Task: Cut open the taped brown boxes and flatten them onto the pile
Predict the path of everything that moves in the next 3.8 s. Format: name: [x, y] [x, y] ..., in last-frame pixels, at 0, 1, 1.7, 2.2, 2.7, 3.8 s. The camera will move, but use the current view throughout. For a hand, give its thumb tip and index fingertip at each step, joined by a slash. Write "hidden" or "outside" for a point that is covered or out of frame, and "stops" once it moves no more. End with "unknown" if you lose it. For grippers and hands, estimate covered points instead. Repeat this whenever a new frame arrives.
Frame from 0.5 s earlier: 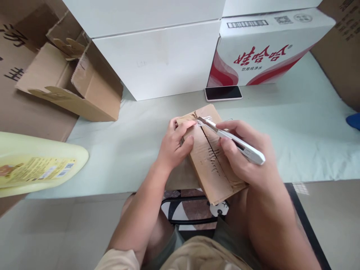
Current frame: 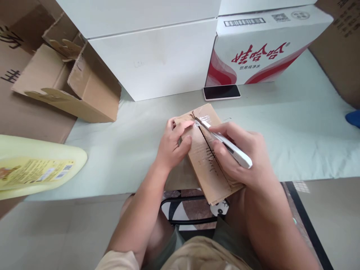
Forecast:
small taped brown cardboard box: [207, 154] [208, 154] [208, 154] [208, 154] [209, 156] [188, 159]
white utility knife: [225, 143] [225, 142] [231, 145] [229, 147] [253, 145] [213, 140]
left hand: [191, 135]/[194, 124] [193, 135]/[195, 125] [193, 134]/[195, 124] [191, 135]/[195, 125] [182, 130]/[179, 111] [143, 118]/[147, 124]
right hand: [216, 143]/[209, 139] [216, 142]/[210, 137] [217, 145]/[217, 141] [216, 146]/[215, 143] [233, 141]/[229, 141] [215, 129]/[212, 118]

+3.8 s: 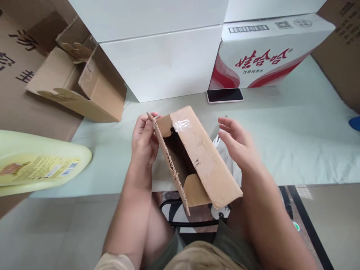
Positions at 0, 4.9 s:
small taped brown cardboard box: [192, 159] [167, 130]
left hand: [150, 118]/[153, 124] [106, 122]/[121, 118]
right hand: [218, 130]/[215, 120] [220, 127]/[220, 131]

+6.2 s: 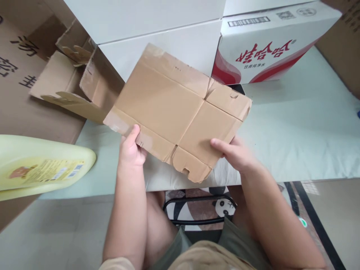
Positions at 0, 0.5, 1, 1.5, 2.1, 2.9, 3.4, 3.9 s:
small taped brown cardboard box: [179, 113] [189, 102] [191, 100] [190, 97] [188, 104] [188, 106] [210, 75] [211, 78]
left hand: [138, 122]/[136, 121] [130, 118]/[138, 121] [121, 119]/[128, 125] [124, 121]/[126, 124] [124, 120]/[123, 127] [123, 122]/[124, 129] outside outside
right hand: [210, 138]/[212, 138] [211, 138]/[207, 135] [209, 138]/[211, 137] [207, 139]/[211, 136] [205, 142]/[211, 144] [206, 142]/[205, 140] [220, 129]/[217, 128] [220, 129]/[217, 125]

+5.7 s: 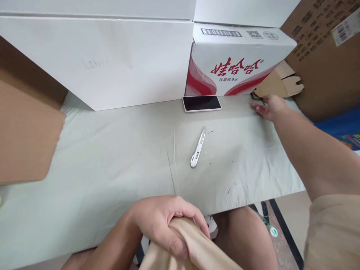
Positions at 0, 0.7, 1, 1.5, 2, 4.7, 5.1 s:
brown cardboard box with torn corrugated flaps: [25, 135] [25, 135] [25, 135] [25, 135] [113, 129] [157, 174] [160, 153]
left hand: outside/[206, 242] outside/[199, 258] unknown
right hand: [264, 99]/[261, 94] [240, 107]/[240, 102] [150, 133]/[143, 121] outside [24, 197]/[39, 207] [200, 193]/[180, 173] [176, 192]/[180, 170]

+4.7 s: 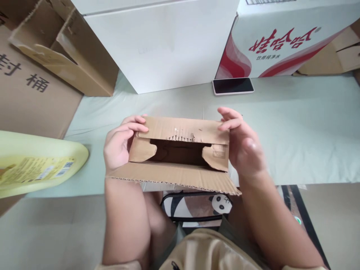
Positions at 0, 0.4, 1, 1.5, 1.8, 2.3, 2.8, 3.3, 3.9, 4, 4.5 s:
brown cardboard box with torn corrugated flaps: [179, 154] [183, 136] [183, 133] [182, 133] [183, 134] [187, 135] stops
left hand: [136, 130]/[144, 132] [126, 123]/[145, 128] [156, 133]/[154, 134] [152, 129]/[151, 131] [153, 134]/[153, 126] [158, 132]/[154, 131] [155, 135]/[152, 130] [156, 144]/[156, 140] [157, 142]/[157, 141] [156, 141]/[157, 141] [154, 144]/[158, 142]
right hand: [241, 142]/[218, 135] [217, 146]/[218, 133] [216, 132]/[215, 123] [220, 129]/[218, 117] [221, 130]/[221, 113] [226, 127]/[216, 116] [221, 129]/[215, 122] [221, 129]/[215, 129] stops

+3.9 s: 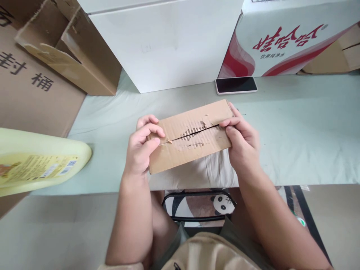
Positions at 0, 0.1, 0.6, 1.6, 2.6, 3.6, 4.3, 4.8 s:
brown cardboard box with torn corrugated flaps: [190, 135] [190, 135] [190, 136] [185, 130] [187, 113] [176, 145] [174, 126] [185, 126]
left hand: [160, 140]/[160, 140] [159, 140]/[160, 139] [157, 143]/[161, 140] [151, 137]/[147, 133] unknown
right hand: [226, 127]/[219, 129] [226, 127]/[219, 130] [225, 127]/[220, 130] [247, 117]/[229, 114] [224, 148]/[213, 116] [199, 186]/[189, 129] [213, 139]/[209, 114] [230, 147]/[218, 108]

